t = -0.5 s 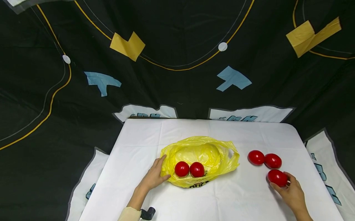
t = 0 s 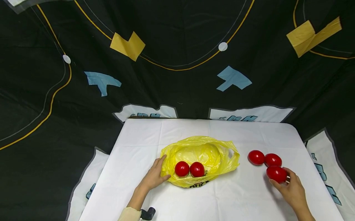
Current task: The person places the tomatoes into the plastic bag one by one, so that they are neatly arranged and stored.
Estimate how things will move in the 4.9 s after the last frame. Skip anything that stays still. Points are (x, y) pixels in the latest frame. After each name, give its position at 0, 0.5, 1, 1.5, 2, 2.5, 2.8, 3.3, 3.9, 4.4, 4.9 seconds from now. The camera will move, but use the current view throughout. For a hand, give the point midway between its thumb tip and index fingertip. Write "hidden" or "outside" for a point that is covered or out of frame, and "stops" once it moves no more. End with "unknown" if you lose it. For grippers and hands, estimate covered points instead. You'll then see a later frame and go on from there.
red tomato: (277, 174) (274, 170) (267, 165) (261, 163) (259, 162) (257, 162) (252, 160) (242, 159) (236, 160) (231, 161) (226, 161)
right hand: (272, 173) (269, 169) (262, 165) (256, 162) (254, 162) (252, 162) (247, 160) (236, 160) (230, 160) (226, 161) (221, 161)

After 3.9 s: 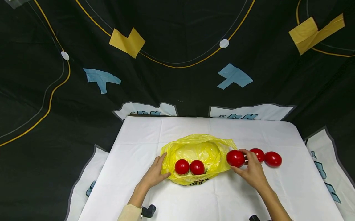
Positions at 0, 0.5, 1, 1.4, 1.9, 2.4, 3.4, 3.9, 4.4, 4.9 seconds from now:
red tomato: (236, 158) (231, 159) (226, 159) (220, 160) (214, 161) (210, 162) stops
right hand: (230, 158) (226, 159) (221, 159) (215, 160) (209, 160) (206, 162) (208, 165) (207, 163) (210, 161) (215, 160)

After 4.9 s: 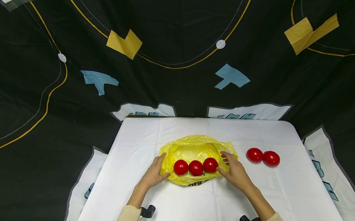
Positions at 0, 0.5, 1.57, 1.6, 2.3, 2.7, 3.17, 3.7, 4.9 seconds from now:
right hand: (214, 160) (229, 157) (267, 161) (268, 162) (272, 163) (272, 163) (270, 162) stops

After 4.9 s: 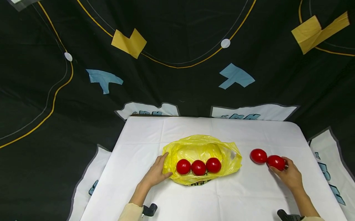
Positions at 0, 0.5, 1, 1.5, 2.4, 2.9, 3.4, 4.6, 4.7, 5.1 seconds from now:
red tomato: (276, 163) (277, 165) (276, 167) (272, 163) (264, 160) (251, 156) (234, 154) (208, 154) (207, 154) (203, 153)
right hand: (272, 162) (273, 164) (272, 165) (267, 162) (258, 159) (246, 155) (229, 154) (203, 153) (202, 153) (197, 152)

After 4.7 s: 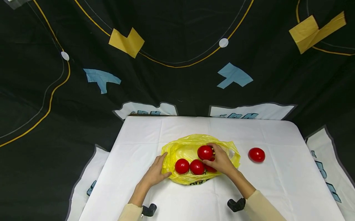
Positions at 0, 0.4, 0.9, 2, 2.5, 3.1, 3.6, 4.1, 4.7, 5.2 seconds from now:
red tomato: (206, 153) (201, 152) (197, 152) (191, 152) stops
right hand: (200, 152) (196, 151) (192, 152) (187, 152) (187, 152) (187, 153) (188, 152) (195, 151) (220, 146) (248, 147)

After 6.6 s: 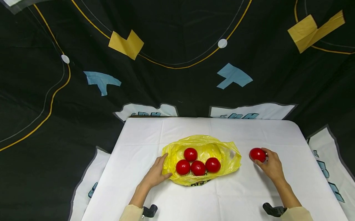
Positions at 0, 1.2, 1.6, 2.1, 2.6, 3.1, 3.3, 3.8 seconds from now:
red tomato: (257, 155) (257, 157) (250, 153) (237, 148) (223, 150) (214, 152) (213, 153) (210, 152)
right hand: (255, 155) (252, 156) (245, 151) (232, 147) (218, 149) (209, 152) (208, 152) (205, 151)

